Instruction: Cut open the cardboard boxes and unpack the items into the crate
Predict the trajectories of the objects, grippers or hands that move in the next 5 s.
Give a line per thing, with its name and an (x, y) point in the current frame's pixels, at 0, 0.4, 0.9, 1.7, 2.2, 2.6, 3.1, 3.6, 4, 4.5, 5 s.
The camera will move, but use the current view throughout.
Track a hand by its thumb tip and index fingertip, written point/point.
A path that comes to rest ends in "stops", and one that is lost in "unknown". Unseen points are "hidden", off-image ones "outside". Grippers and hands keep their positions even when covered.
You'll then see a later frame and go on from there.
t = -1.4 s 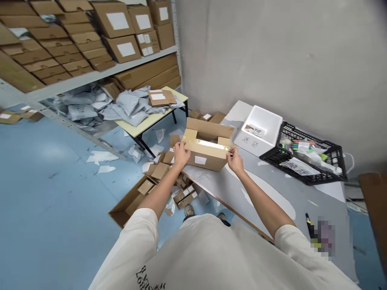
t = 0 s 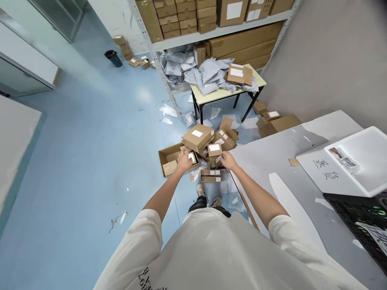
small taped cardboard box with white label: hidden hidden (182, 164) (182, 164) (182, 164) (182, 164) (182, 164) (180, 163) (179, 161) (179, 149) (211, 142)
left hand: (190, 159)/(190, 152) (169, 164)/(168, 156) (148, 161)/(149, 155) (185, 146)/(185, 139) (199, 150)/(201, 142) (186, 154)/(189, 150) (172, 164)/(174, 161) (173, 162)/(175, 160) (172, 161)/(173, 158) (169, 149)/(171, 146) (198, 140)/(203, 134)
right hand: (221, 158)/(219, 156) (198, 157)/(196, 155) (170, 156)/(168, 155) (192, 146)/(191, 141) (202, 151)/(203, 146) (195, 155)/(195, 152) (181, 164)/(180, 161) (184, 166)/(180, 160) (181, 164)/(178, 157) (175, 155)/(177, 146) (202, 151)/(212, 136)

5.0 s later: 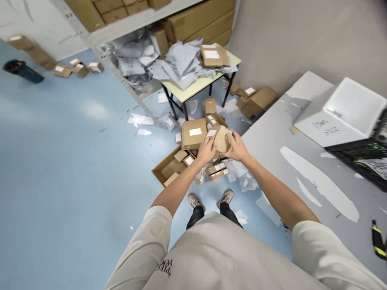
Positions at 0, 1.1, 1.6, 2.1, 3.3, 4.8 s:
small taped cardboard box with white label: (222, 139) (281, 147) stops
small cardboard box with white and blue label: (189, 160) (189, 160) (189, 160) (190, 162) (200, 154) (261, 143)
left hand: (215, 144)/(216, 135) (243, 150)/(243, 144) (180, 172)/(182, 166) (182, 176)/(184, 172) (189, 162)/(191, 159) (193, 165)/(194, 162)
right hand: (222, 154)/(227, 134) (252, 153)/(252, 145) (194, 166)/(195, 160) (189, 168)/(191, 165) (193, 161)/(200, 155) (203, 161)/(203, 155)

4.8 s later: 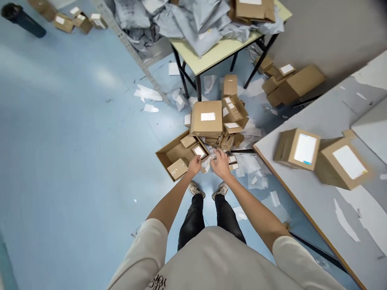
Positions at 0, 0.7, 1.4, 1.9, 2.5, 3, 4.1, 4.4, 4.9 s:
small taped cardboard box with white label: (342, 164) (342, 164) (342, 164) (342, 164) (342, 164) (342, 164) (348, 165) (349, 173) (354, 166)
small cardboard box with white and blue label: (299, 149) (299, 149) (299, 149) (299, 149) (299, 149) (306, 146) (332, 144) stops
small cardboard box with white and blue label: (198, 151) (195, 150) (192, 149) (196, 146) (263, 152) (287, 145) (321, 123) (321, 127) (320, 127)
left hand: (200, 160)/(202, 156) (184, 158)/(185, 154) (185, 156)/(186, 153) (189, 155)/(190, 151) (249, 156)/(250, 150) (277, 155)/(274, 140) (305, 127)/(310, 115) (304, 127)/(311, 117) (304, 129)/(308, 120)
right hand: (213, 159)/(214, 151) (194, 156)/(198, 151) (190, 155)/(195, 150) (193, 154)/(203, 149) (258, 163)/(272, 157) (320, 170)/(320, 157) (368, 166)/(373, 180) (370, 176)/(370, 189) (371, 168)/(372, 179)

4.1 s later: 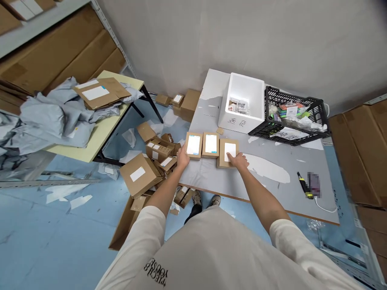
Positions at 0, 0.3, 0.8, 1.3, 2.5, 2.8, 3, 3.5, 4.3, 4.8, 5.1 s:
small taped cardboard box with white label: (228, 153) (232, 157) (230, 151) (227, 157) (285, 171) (292, 174) (293, 175) (286, 178) (296, 176) (291, 181) (297, 182)
left hand: (186, 154)/(184, 145) (186, 155)/(186, 145) (187, 155)/(187, 147) (187, 156)/(187, 145) (281, 180)/(283, 170) (289, 185)/(290, 176) (290, 192)/(289, 174) (276, 178)/(270, 169) (291, 167)/(285, 164) (286, 178)/(280, 169) (290, 175)/(287, 168)
right hand: (228, 153)/(239, 155) (232, 158)/(242, 161) (231, 152)/(239, 155) (231, 159)/(237, 160) (298, 182)/(295, 177) (305, 186)/(302, 182) (307, 178)/(305, 170) (304, 177)/(301, 173) (318, 175)/(313, 174) (310, 186)/(306, 177) (317, 183)/(312, 177)

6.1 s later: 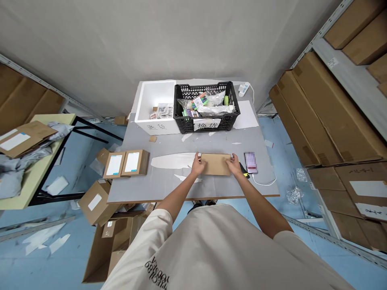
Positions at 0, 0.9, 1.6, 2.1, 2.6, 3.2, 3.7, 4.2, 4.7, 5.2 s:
small taped cardboard box with white label: (216, 164) (214, 159) (207, 155) (212, 157) (198, 156) (214, 161) (214, 161) (215, 160) (212, 162) (209, 161)
black and yellow utility knife: (243, 169) (243, 169) (243, 169) (243, 169) (243, 169) (243, 169) (239, 163) (239, 160) (218, 157) (208, 161)
left hand: (206, 162)/(199, 152) (202, 157)/(199, 153) (201, 160)/(199, 151) (203, 162)/(208, 156) (189, 160)/(183, 153) (202, 163)/(198, 157) (203, 164)/(199, 159) (205, 171)/(209, 165) (204, 176)/(208, 166) (202, 177)/(207, 166)
right hand: (226, 160)/(231, 153) (228, 156)/(228, 158) (214, 154)/(218, 149) (219, 154)/(223, 155) (209, 162)/(211, 160) (231, 163)/(231, 163) (237, 168)/(240, 164) (240, 167)/(241, 163) (220, 160)/(217, 158) (210, 163)/(207, 161)

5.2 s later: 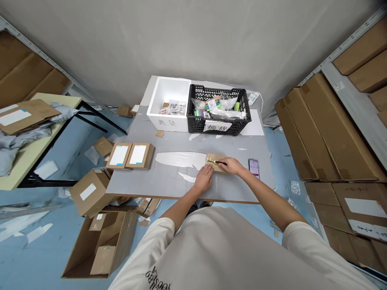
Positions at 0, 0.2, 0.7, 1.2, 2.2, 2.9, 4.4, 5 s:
black and yellow utility knife: (220, 163) (219, 163) (220, 163) (225, 164) (230, 165) (260, 169) (250, 168) (251, 173)
left hand: (210, 178)/(215, 168) (209, 178)/(215, 168) (209, 178)/(215, 169) (210, 178)/(215, 168) (211, 178)/(216, 168) (214, 176)/(219, 167) (220, 172)/(224, 166) (221, 172)/(224, 166)
right hand: (220, 165)/(217, 163) (219, 165)/(217, 163) (219, 165)/(217, 165) (224, 165)/(224, 164) (227, 166)/(227, 166) (256, 170)/(254, 172) (246, 170)/(243, 172) (245, 175)/(242, 177)

